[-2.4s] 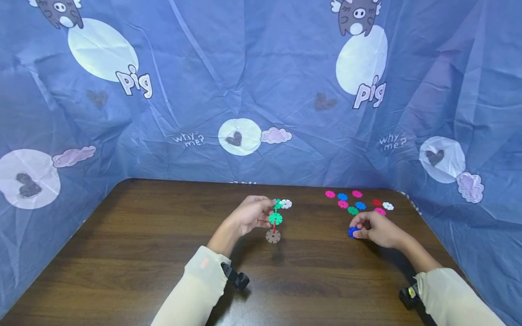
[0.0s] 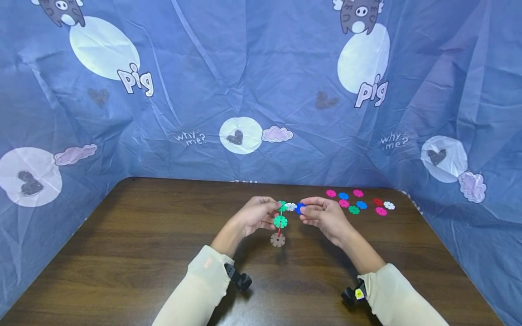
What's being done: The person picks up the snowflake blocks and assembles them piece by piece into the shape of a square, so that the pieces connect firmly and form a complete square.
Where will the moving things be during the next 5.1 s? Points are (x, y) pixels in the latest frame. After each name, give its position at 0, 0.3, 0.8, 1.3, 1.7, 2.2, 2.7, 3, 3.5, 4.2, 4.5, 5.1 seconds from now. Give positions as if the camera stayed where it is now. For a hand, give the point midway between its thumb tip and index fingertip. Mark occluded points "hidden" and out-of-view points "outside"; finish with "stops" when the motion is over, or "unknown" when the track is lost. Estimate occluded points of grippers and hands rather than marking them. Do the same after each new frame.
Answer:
chain of connected snowflake blocks: (281, 222) (280, 222) (280, 225) (283, 226) (289, 232) (289, 235) (290, 237) (296, 237) (293, 239) stops
dark blue snowflake block: (301, 208) (301, 208) (300, 208) (298, 209) (295, 211) (291, 209) (289, 211) (289, 212) (288, 212) (281, 210) stops
right hand: (297, 204) (296, 202) (295, 203) (295, 203) (293, 204) (288, 203) (286, 204) (286, 204) (286, 205) (341, 196) (368, 201) (373, 211)

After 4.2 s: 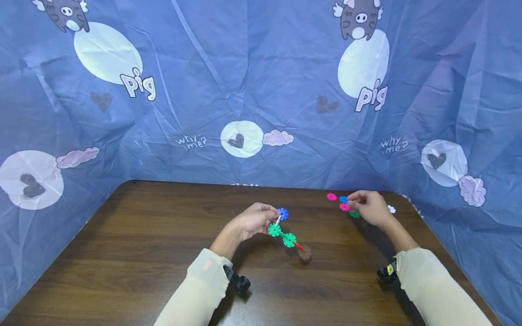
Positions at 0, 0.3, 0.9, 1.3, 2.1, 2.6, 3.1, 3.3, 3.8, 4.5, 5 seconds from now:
pink snowflake block: (381, 215) (381, 215) (381, 215) (381, 220) (327, 204) (296, 207) (290, 210) (292, 210) (290, 210) (289, 211) (285, 209)
right hand: (341, 200) (369, 204) (373, 214) (374, 219) (320, 200) (291, 203) (287, 206) (288, 205) (286, 206) (286, 206) (319, 199)

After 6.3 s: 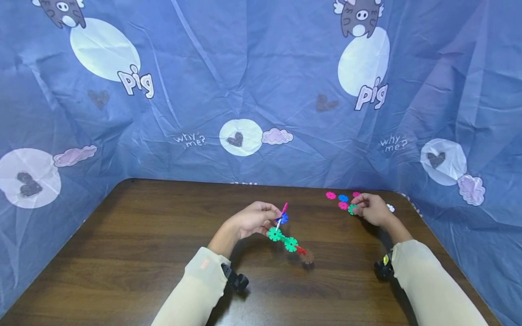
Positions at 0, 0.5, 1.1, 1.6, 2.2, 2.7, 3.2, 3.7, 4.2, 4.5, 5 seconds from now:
chain of connected snowflake blocks: (291, 244) (290, 248) (290, 252) (289, 254) (286, 253) (286, 254) (283, 254) (287, 252) (287, 257) (285, 257) (290, 254)
dark blue snowflake block: (283, 218) (286, 220) (287, 224) (286, 226) (285, 226) (285, 228) (283, 228) (284, 226) (280, 230) stops
pink snowflake block: (285, 209) (288, 211) (291, 215) (290, 217) (289, 219) (289, 221) (287, 221) (288, 218) (284, 221) stops
green snowflake block: (352, 209) (325, 202) (299, 207) (298, 209) (296, 212) (297, 215) (295, 217) (294, 212) stops
right hand: (346, 206) (319, 198) (296, 201) (294, 202) (293, 206) (293, 208) stops

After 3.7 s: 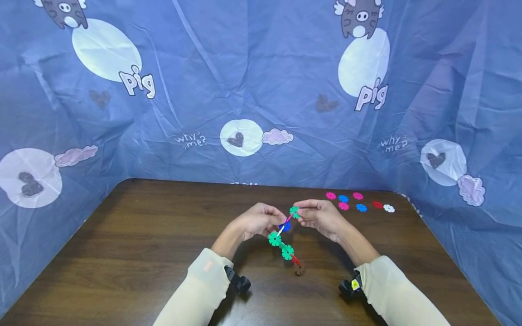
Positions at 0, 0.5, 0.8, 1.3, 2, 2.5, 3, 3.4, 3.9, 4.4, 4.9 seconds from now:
chain of connected snowflake blocks: (287, 252) (287, 257) (285, 257) (290, 254) (290, 261) stops
dark blue snowflake block: (285, 226) (280, 230) (278, 231) (282, 231) (276, 239) stops
pink snowflake block: (289, 218) (284, 221) (282, 222) (286, 223) (279, 230) (275, 230) stops
green snowflake block: (294, 212) (289, 213) (287, 214) (291, 213) (283, 221) (279, 222) stops
light blue snowflake block: (361, 207) (361, 207) (361, 207) (361, 207) (361, 207) (361, 207) (360, 207) (360, 207) (356, 208) (322, 208) (297, 217)
left hand: (282, 219) (281, 216) (279, 217) (279, 223) (277, 219) (273, 220) stops
right hand: (292, 207) (288, 208) (286, 209) (289, 209) (284, 217) (321, 203) (351, 202) (355, 206) (352, 205) (319, 205) (294, 213)

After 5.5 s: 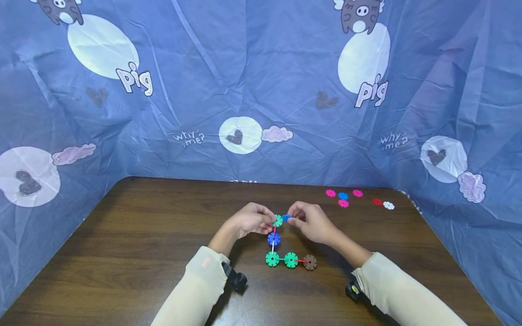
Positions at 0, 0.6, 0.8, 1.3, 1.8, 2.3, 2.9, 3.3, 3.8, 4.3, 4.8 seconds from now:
chain of connected snowflake blocks: (291, 260) (291, 260) (291, 259) (291, 261) (291, 262) (292, 264) (293, 266) (294, 267) (294, 267) (294, 267) (276, 267)
dark blue snowflake block: (274, 239) (274, 239) (274, 240) (274, 239) (274, 240) (274, 243) (273, 247) (274, 250) (274, 251) (274, 251) (272, 241)
pink snowflake block: (275, 230) (274, 230) (274, 230) (275, 230) (275, 231) (273, 234) (272, 238) (273, 239) (274, 240) (274, 245) (277, 232)
green snowflake block: (277, 220) (277, 220) (276, 221) (277, 220) (277, 222) (276, 224) (274, 228) (274, 230) (275, 229) (281, 230) (282, 227)
light blue snowflake block: (286, 217) (285, 220) (285, 220) (285, 220) (285, 220) (284, 223) (282, 227) (283, 227) (283, 228) (290, 227) (290, 225)
left hand: (273, 218) (272, 218) (272, 218) (272, 218) (272, 219) (271, 221) (269, 225) (270, 226) (270, 226) (271, 240) (273, 233)
right hand: (285, 216) (284, 218) (284, 218) (285, 218) (284, 219) (282, 222) (280, 227) (281, 228) (280, 228) (287, 228) (279, 224)

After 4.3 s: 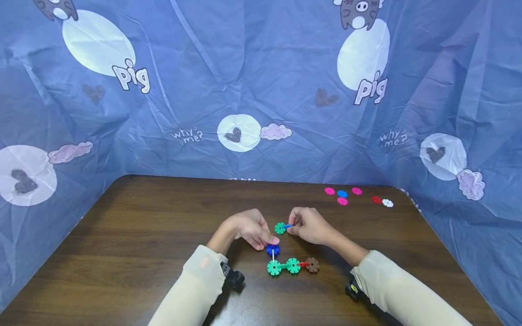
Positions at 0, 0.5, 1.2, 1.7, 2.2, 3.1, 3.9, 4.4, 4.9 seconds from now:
chain of connected snowflake blocks: (293, 265) (275, 265) (265, 252) (262, 246) (262, 244) (270, 241) (275, 241) (274, 241) (269, 244)
dark blue snowflake block: (273, 249) (271, 239) (268, 226) (268, 219) (270, 218) (276, 215) (279, 216) (280, 216) (281, 221)
pink snowflake block: (273, 243) (276, 230) (272, 218) (275, 211) (276, 209) (282, 206) (283, 204) (285, 206) (287, 212)
green snowflake block: (280, 228) (281, 225) (285, 209) (284, 205) (285, 204) (291, 200) (290, 200) (292, 201) (296, 208)
light blue snowflake block: (289, 225) (288, 223) (293, 209) (292, 206) (295, 205) (301, 200) (297, 202) (299, 204) (301, 214)
left hand: (270, 238) (272, 231) (270, 218) (271, 211) (273, 209) (280, 205) (282, 204) (283, 204) (286, 210)
right hand: (285, 226) (278, 222) (281, 209) (280, 203) (282, 202) (288, 195) (286, 198) (287, 200) (295, 204)

